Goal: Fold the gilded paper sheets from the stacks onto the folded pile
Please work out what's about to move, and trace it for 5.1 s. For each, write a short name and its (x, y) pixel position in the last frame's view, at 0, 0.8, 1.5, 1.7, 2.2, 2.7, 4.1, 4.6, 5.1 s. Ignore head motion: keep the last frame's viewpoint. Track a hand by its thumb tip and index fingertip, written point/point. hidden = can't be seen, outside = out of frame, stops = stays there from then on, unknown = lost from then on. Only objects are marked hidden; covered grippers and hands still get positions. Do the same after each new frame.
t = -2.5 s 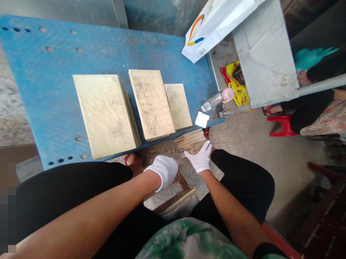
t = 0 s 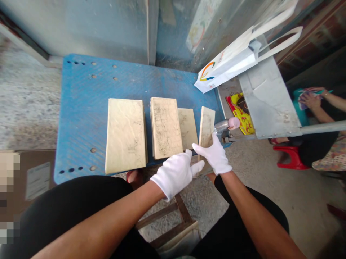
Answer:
gilded paper sheet: (207, 129) (188, 123) (188, 127) stops
gilded paper sheet: hidden hidden hidden hidden hidden hidden (206, 176) (204, 161) (202, 143)
left hand: (199, 165)/(190, 160) (178, 197)/(178, 186) (179, 197)/(180, 185) (179, 185)/(179, 182) (181, 188)/(179, 188) (182, 191)/(179, 190) (194, 186)/(191, 189) (203, 172)/(197, 179) (198, 153)/(192, 150)
right hand: (195, 143)/(210, 130) (179, 130)/(198, 122) (187, 126)/(200, 124) (199, 140)/(210, 138) (192, 181)/(216, 169) (193, 173)/(217, 166) (207, 180)/(228, 164) (189, 186)/(212, 162) unknown

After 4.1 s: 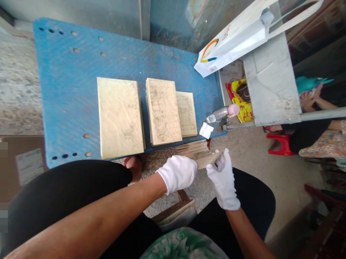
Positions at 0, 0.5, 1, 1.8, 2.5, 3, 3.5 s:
gilded paper sheet: (204, 160) (205, 145) (204, 122) (187, 106) (184, 106) (185, 110) (185, 110)
left hand: (192, 170)/(189, 173) (201, 157)/(196, 163) (198, 138)/(191, 136) (184, 161)/(185, 158) (179, 160)/(181, 160) (179, 164)/(179, 163) (181, 171)/(178, 169)
right hand: (205, 164)/(225, 150) (187, 170)/(210, 148) unknown

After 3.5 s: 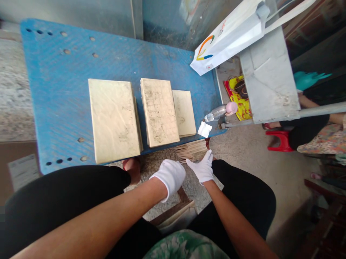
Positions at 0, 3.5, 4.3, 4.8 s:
gilded paper sheet: hidden (191, 112) (185, 109) (184, 110)
left hand: (179, 172)/(176, 171) (197, 151)/(189, 150) (181, 160)/(182, 160) (179, 161)/(180, 163)
right hand: (188, 160)/(211, 151) (179, 117)/(194, 111) (173, 115)/(193, 106) (176, 111)/(191, 108)

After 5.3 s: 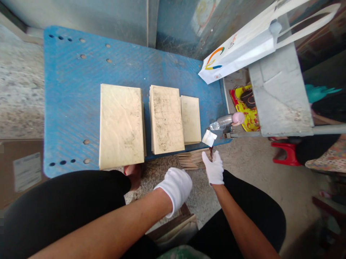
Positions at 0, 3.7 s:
left hand: (181, 181)/(181, 181) (197, 183)/(193, 168)
right hand: (204, 153)/(215, 150) (191, 121)/(208, 114)

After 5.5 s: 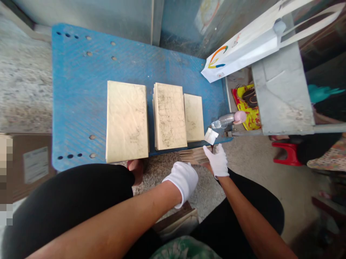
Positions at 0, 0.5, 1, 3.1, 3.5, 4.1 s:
gilded paper sheet: hidden hidden hidden (212, 150) (216, 121) (198, 116)
left hand: (188, 173)/(188, 169) (187, 179)/(186, 173) (188, 179)/(186, 173) (222, 157)/(215, 163) (206, 156)/(205, 146) (188, 176)/(188, 170)
right hand: (204, 148)/(216, 144) (193, 162)/(217, 154) (194, 162)/(216, 153) (199, 168)/(222, 146) (202, 127)/(214, 121) (185, 117)/(205, 111)

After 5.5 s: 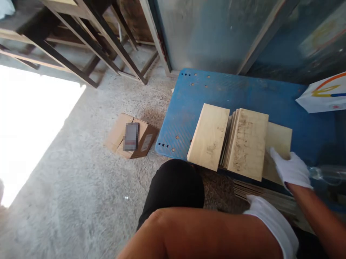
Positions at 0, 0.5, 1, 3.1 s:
right hand: (271, 148)/(280, 153) (297, 192)/(298, 183) (299, 255)/(283, 226) (283, 248)/(267, 233)

